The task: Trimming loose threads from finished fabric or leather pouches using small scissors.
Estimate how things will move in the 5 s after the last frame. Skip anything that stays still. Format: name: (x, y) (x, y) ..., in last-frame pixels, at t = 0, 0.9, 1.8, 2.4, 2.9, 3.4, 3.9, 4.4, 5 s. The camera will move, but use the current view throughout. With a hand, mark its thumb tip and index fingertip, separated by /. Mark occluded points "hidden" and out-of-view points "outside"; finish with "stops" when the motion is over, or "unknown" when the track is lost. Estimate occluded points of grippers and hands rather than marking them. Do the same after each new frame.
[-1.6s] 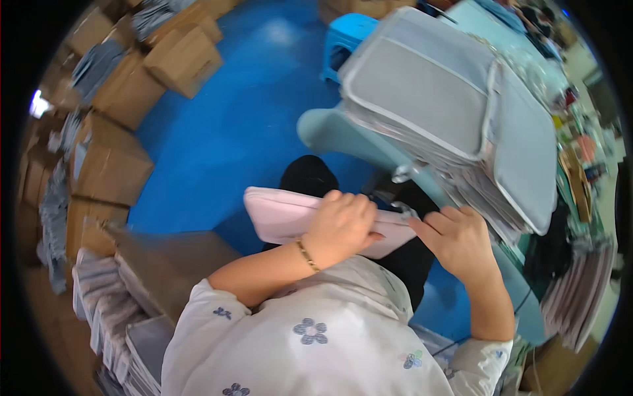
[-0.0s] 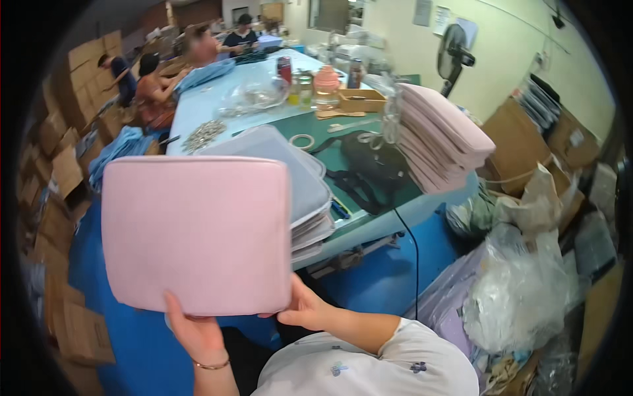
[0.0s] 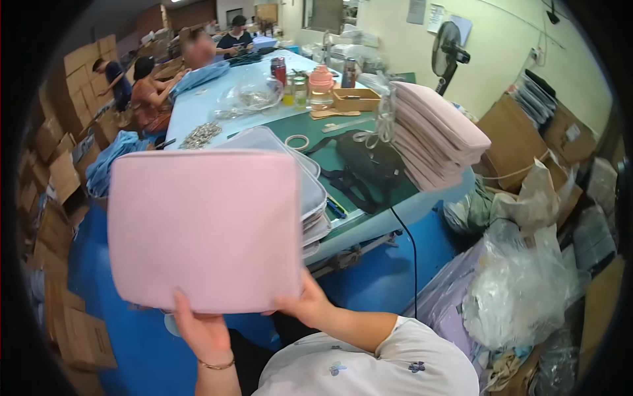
pink zippered pouch: (206, 231) (441, 100) (445, 105) stops
pink zippered pouch with gray lining: (272, 144) (272, 144) (207, 209) (212, 208) (216, 212) (213, 221) stops
small thread snips: (335, 208) (335, 208) (338, 206) (339, 205) (356, 184) (249, 221) (257, 219) (253, 222) (244, 227)
left hand: (172, 295)/(173, 272) (234, 326)/(227, 309) (167, 299)/(147, 287) (210, 205)/(206, 196) (225, 210)/(216, 221) (216, 222)/(213, 227) (216, 227)/(213, 225) (220, 238)/(220, 225) (215, 230)/(213, 228)
right hand: (285, 296)/(281, 258) (477, 118)/(473, 117) (320, 178)/(324, 169) (338, 203)/(339, 194) (363, 186)/(359, 182) (260, 232)/(259, 211) (262, 234)/(261, 215) (260, 239)/(259, 216) (254, 238)/(251, 219)

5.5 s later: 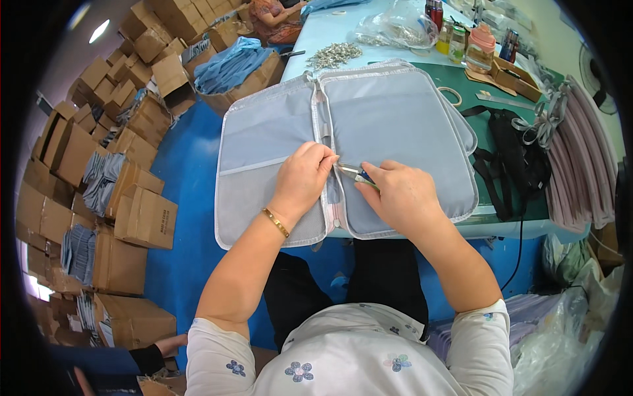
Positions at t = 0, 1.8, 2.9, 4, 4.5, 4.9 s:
small thread snips: (360, 176) (363, 189) (364, 181) (348, 164) (363, 160) (334, 165)
left hand: (333, 157)/(327, 158) (336, 200)/(341, 189) (338, 200)/(342, 188) (320, 163)/(321, 157) (312, 169)/(310, 157) (318, 163)/(313, 159)
right hand: (364, 185)/(370, 171) (371, 198)/(374, 176) (373, 188)/(375, 172) (354, 172)/(355, 156) (365, 164)/(366, 151) (344, 171)/(354, 164)

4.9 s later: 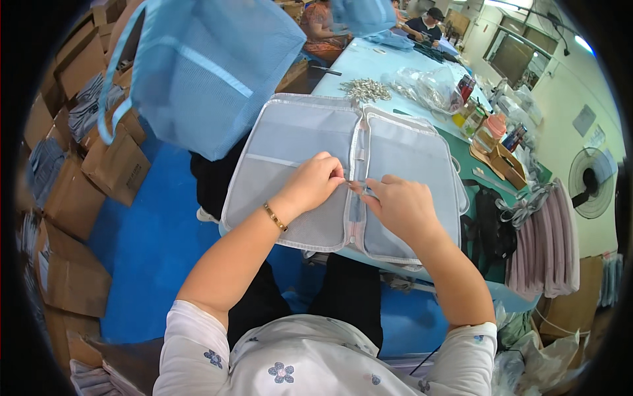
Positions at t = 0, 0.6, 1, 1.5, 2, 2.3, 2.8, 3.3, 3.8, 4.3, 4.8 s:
pink zippered pouch with gray lining: (358, 179) (362, 179) (357, 178) (362, 181) (355, 182) (357, 182) (343, 186) (337, 187) (335, 197) (383, 224) (258, 301)
small thread snips: (364, 188) (366, 184) (367, 181) (473, 255) (466, 255) (466, 257) (454, 259) (452, 234) (452, 248) stops
left hand: (340, 181)/(337, 175) (344, 174)/(339, 173) (337, 174)/(333, 174) (261, 251)/(268, 238) (208, 228)/(178, 211) (324, 221)/(317, 176) (291, 264)/(305, 255) (272, 247)/(267, 224) (325, 273)/(334, 247) (324, 265)/(336, 237) (280, 272)/(249, 272)
right hand: (368, 196)/(376, 193) (369, 193)/(378, 187) (376, 188)/(385, 188) (465, 253)/(462, 257) (452, 257)/(456, 252) (452, 260)/(457, 255) (445, 262)/(447, 255) (444, 238)/(459, 228) (431, 265)/(434, 250) (448, 269)/(444, 245) (360, 274)/(365, 256)

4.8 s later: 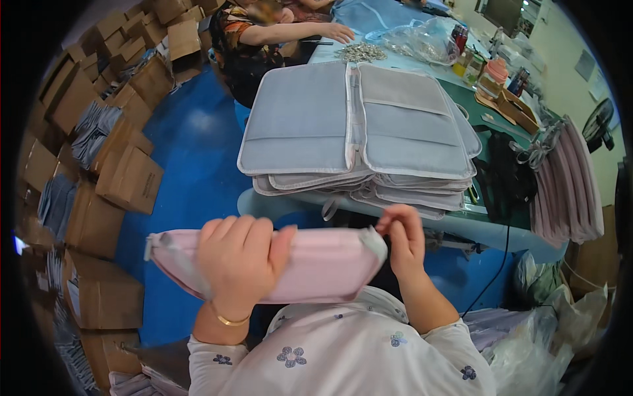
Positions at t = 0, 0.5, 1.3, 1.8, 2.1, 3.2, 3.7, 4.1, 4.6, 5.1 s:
pink zippered pouch with gray lining: (277, 264) (300, 270) (303, 280) (308, 279) (304, 271) (291, 265) (292, 270) (299, 272) (299, 264) (287, 271)
left hand: (295, 230)/(264, 237) (290, 247)/(282, 258) (321, 266)/(314, 265) (333, 268)/(322, 271) (315, 252)/(303, 259) (295, 251)/(270, 254) (300, 260)/(275, 263) (303, 271)/(290, 256) (289, 251)/(273, 248) (257, 253)/(239, 234)
right hand: (380, 228)/(382, 209) (352, 238)/(356, 231) (365, 276)/(363, 265) (376, 265)/(354, 263) (373, 253)/(362, 249) (338, 243)/(336, 236) (346, 253)/(342, 234) (349, 254)/(344, 247) (348, 230)/(342, 223) (353, 248)/(337, 240)

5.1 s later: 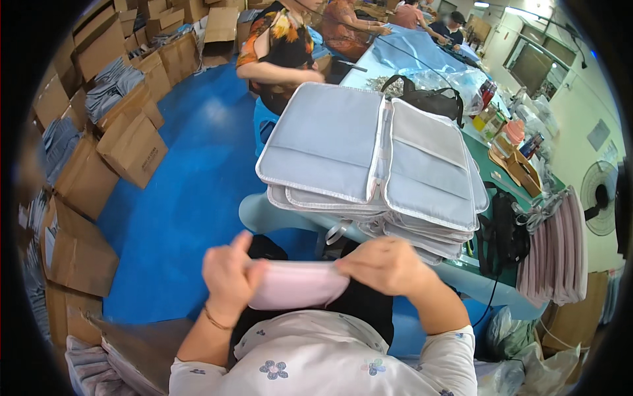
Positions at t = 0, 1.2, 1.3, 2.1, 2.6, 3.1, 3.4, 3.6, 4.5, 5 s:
pink zippered pouch with gray lining: (287, 284) (298, 279) (299, 278) (296, 285) (298, 283) (305, 283) (300, 290) (299, 294) (309, 293) (304, 290)
left hand: (259, 259)/(246, 235) (295, 275)/(275, 271) (298, 275)/(277, 271) outside outside (319, 281)/(305, 254) (315, 297)/(300, 255) (314, 300)/(293, 257) (304, 292)/(288, 287) (302, 284)/(284, 280)
right hand: (356, 275)/(344, 264) (355, 258)/(356, 252) (356, 258)/(356, 252) (367, 270)/(367, 281) (372, 269)/(366, 277) (366, 276)/(369, 273) (367, 286)/(366, 265) (371, 290)/(368, 277) (346, 277)/(329, 258) (317, 277)/(306, 270)

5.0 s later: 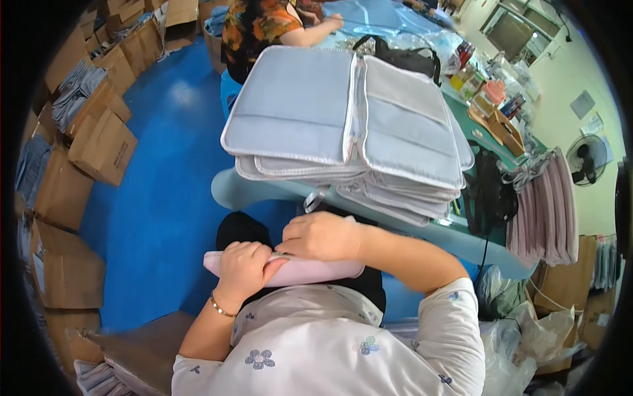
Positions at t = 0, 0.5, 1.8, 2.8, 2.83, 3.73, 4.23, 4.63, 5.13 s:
pink zippered pouch with gray lining: (287, 268) (275, 253) (288, 268) (272, 240) (272, 240) (273, 244) (284, 248) (296, 258) (290, 253)
left hand: (284, 262)/(264, 261) (272, 222)/(260, 227) (322, 257)/(304, 251) (227, 209)/(223, 223) (227, 209)/(223, 223) (245, 212)/(239, 222) (264, 222)/(253, 228) (284, 238)/(271, 236) (260, 225)/(253, 231)
right hand: (298, 253)/(286, 247) (317, 218)/(307, 201) (342, 242)/(319, 238) (335, 246)/(347, 232) (332, 246)/(344, 234) (343, 257)/(349, 244) (356, 250)/(351, 235) (361, 274)/(369, 266) (339, 241)/(333, 232)

